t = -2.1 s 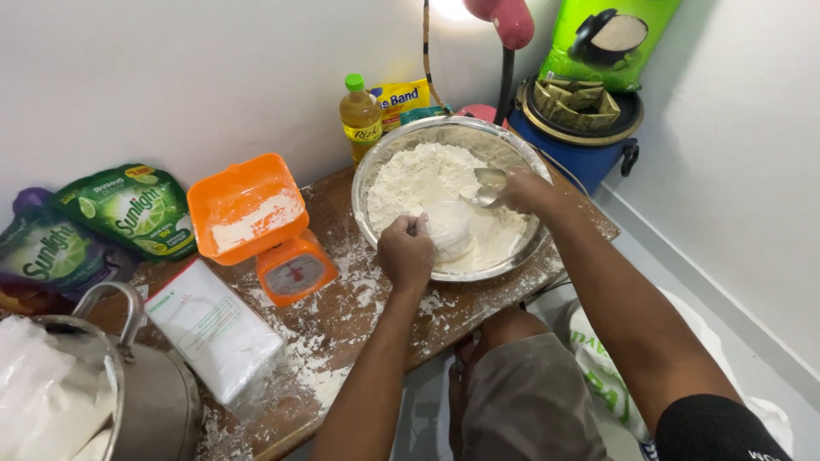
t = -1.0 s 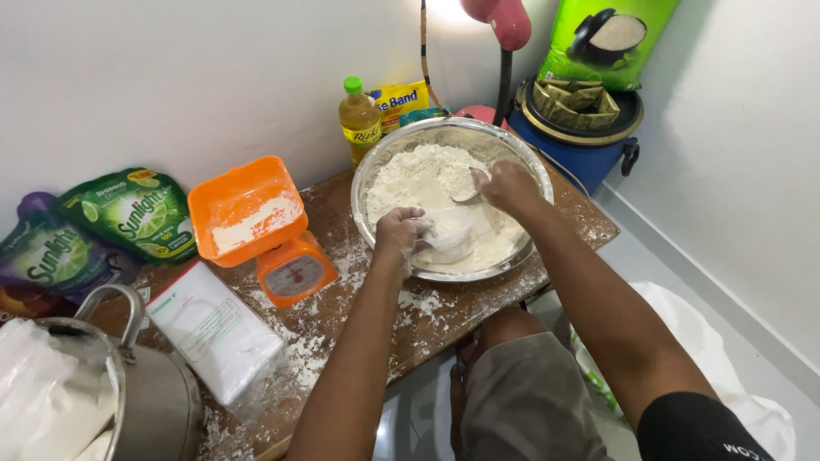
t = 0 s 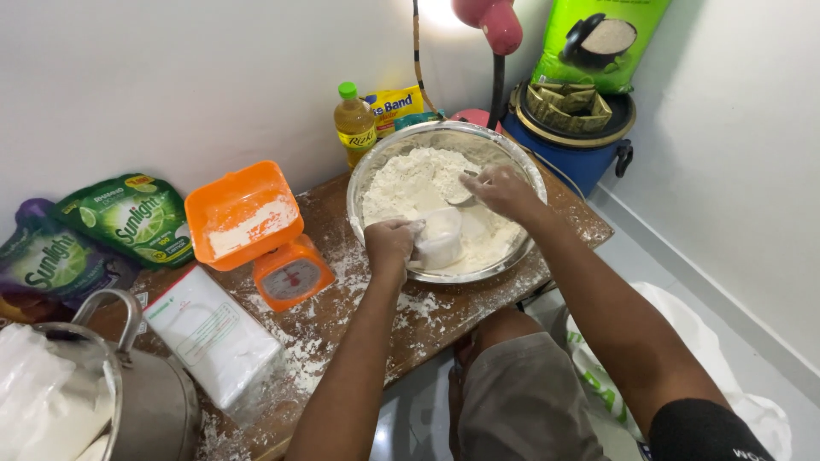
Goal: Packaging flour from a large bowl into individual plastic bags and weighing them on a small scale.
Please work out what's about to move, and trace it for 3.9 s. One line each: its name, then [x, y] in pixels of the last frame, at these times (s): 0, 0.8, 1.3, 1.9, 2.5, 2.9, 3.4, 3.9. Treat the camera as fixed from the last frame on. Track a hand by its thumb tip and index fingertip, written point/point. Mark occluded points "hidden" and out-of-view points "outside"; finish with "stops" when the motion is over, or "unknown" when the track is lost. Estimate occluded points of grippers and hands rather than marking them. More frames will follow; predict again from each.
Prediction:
metal flour scoop: [468, 190] [480, 170] [480, 196] [472, 205] [464, 195] [450, 200] [439, 191] [454, 160]
right hand: [458, 179]/[473, 188] [492, 170]/[501, 184] [494, 192]/[499, 196] [479, 199]/[489, 193] [465, 179]/[478, 174] [459, 188]/[458, 171] [456, 197]/[464, 181] [476, 205]/[489, 207]

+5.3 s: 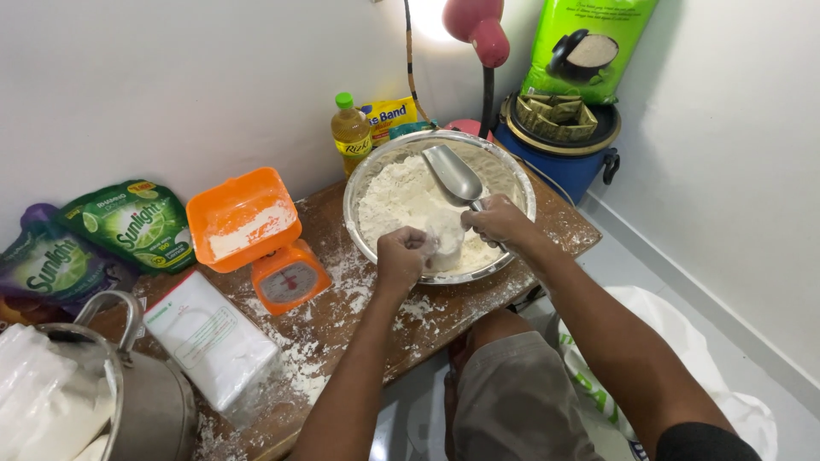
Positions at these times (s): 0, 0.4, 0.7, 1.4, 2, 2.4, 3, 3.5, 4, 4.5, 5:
metal flour scoop: [455, 175] [454, 179] [454, 178] [477, 208] [470, 204] [479, 192] [450, 208] [440, 207] [452, 212] [476, 191] [464, 211]
left hand: [435, 246]/[431, 242] [431, 246]/[430, 238] [425, 243]/[425, 239] [420, 242]/[421, 242] [421, 235]/[420, 237] [424, 223]/[422, 226] [427, 232]/[428, 235] [422, 230]/[423, 233] [425, 233]/[427, 234] [430, 239]/[430, 239] [428, 240]/[428, 240]
right hand: [464, 221]/[471, 230] [466, 222]/[473, 231] [463, 221]/[472, 232] [492, 233]/[502, 222] [473, 228]/[485, 225] [503, 208]/[513, 200] [469, 209]/[469, 201] [461, 209]/[467, 197] [476, 214]/[485, 204] [498, 199]/[511, 191] [477, 222]/[483, 223]

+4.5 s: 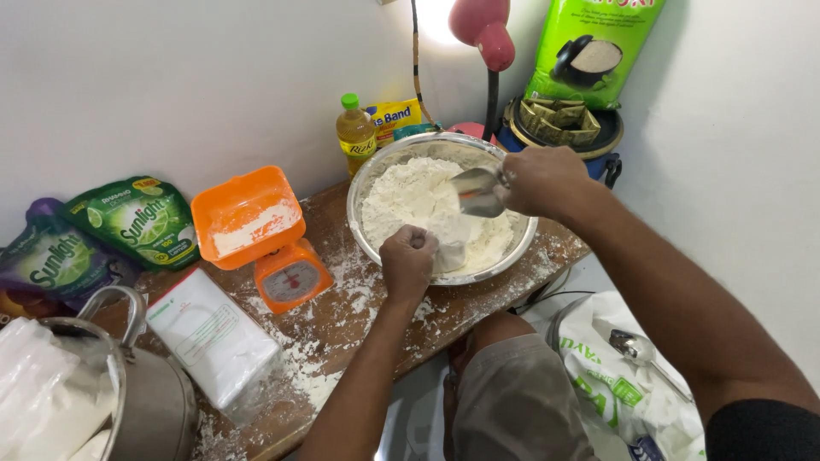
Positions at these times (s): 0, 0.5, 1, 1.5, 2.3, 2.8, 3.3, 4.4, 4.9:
metal flour scoop: [479, 192] [466, 213] stops
small clear plastic bag of flour: [448, 245] [448, 242] [448, 243] [452, 244] [447, 239] [450, 239] [451, 239] [409, 189] [245, 178]
left hand: [432, 239]/[433, 240] [430, 241]/[431, 241] [433, 242]/[432, 242] [435, 243]/[434, 242] [427, 234]/[427, 233] [429, 233]/[430, 234] [433, 233]/[434, 231] [374, 177]/[388, 180] [198, 170]/[187, 180]
right hand: [501, 200]/[514, 193] [479, 224]/[484, 225] [467, 222]/[467, 229] [473, 228]/[477, 236] [469, 216]/[475, 219] [470, 215]/[478, 219] [472, 222]/[473, 221] [440, 158]/[439, 162] [271, 136]/[271, 138]

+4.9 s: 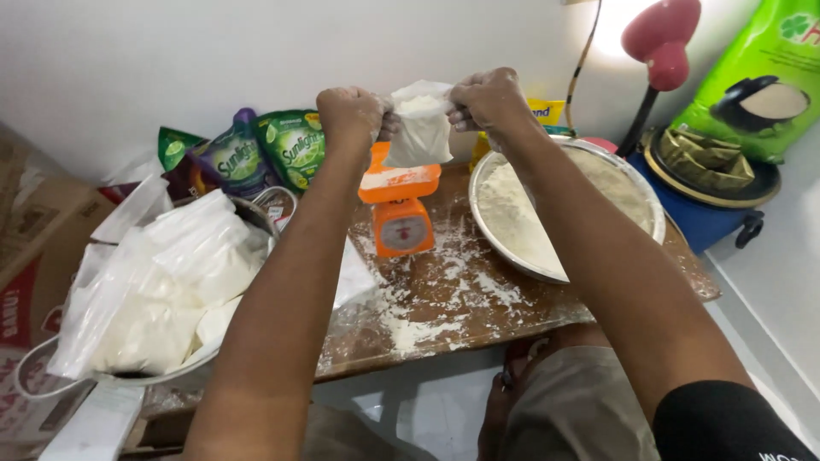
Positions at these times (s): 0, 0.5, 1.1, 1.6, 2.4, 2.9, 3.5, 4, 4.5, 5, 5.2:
small clear plastic bag of flour: [419, 125] [387, 140] [385, 154] [386, 157] [387, 155] [386, 152] [389, 150] [398, 164] [391, 157] stops
left hand: [388, 109]/[384, 113] [360, 129]/[360, 131] [356, 145]/[355, 151] [355, 156]/[366, 160] [357, 154]/[365, 154] [356, 148]/[367, 152] [361, 149]/[372, 153] [378, 154]/[383, 166] [368, 148]/[367, 154] [374, 153]/[366, 155] [372, 155]/[373, 148]
right hand: [450, 96]/[448, 98] [415, 109]/[414, 113] [411, 130]/[412, 134] [407, 138]/[406, 145] [401, 137]/[408, 146] [408, 134]/[409, 139] [410, 143]/[413, 150] [419, 141]/[423, 153] [411, 143]/[412, 149] stops

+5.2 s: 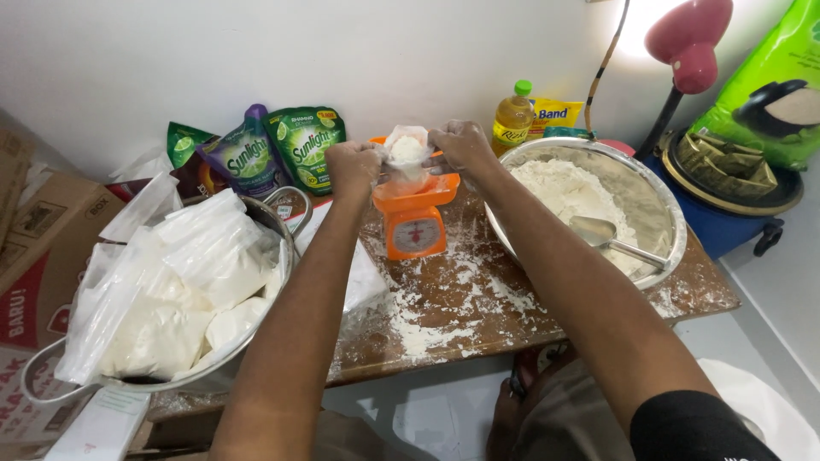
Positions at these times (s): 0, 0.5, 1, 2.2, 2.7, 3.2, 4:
left hand: [387, 154]/[388, 148] [386, 156]/[382, 153] [385, 158]/[384, 154] [393, 161]/[381, 150] [378, 156]/[359, 147] [364, 259]/[359, 254] [381, 328]/[383, 327]
right hand: [428, 140]/[429, 144] [423, 147]/[427, 153] [421, 146]/[431, 154] [419, 151]/[434, 156] [459, 128]/[464, 146] [492, 232]/[488, 249] [488, 305]/[489, 312]

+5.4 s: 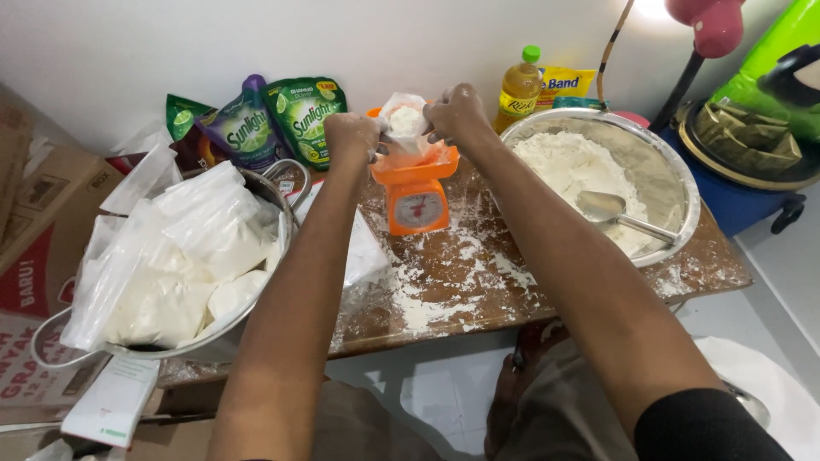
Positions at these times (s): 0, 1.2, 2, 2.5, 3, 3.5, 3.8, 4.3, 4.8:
small clear plastic bag of flour: [405, 127] [430, 190] [429, 257] stops
left hand: [377, 123]/[382, 128] [391, 175]/[393, 176] [411, 260]/[409, 263] [421, 265]/[417, 263] [415, 265]/[411, 266] [414, 261]/[405, 248] [413, 251]/[404, 241] [406, 255]/[402, 242] [413, 244]/[403, 237]
right hand: [428, 107]/[431, 119] [460, 156]/[458, 170] [449, 252]/[448, 259] [435, 262]/[444, 261] [443, 249]/[450, 254] [453, 255]/[459, 250] [451, 245]/[454, 242] [437, 252]/[448, 246] [442, 236]/[454, 232]

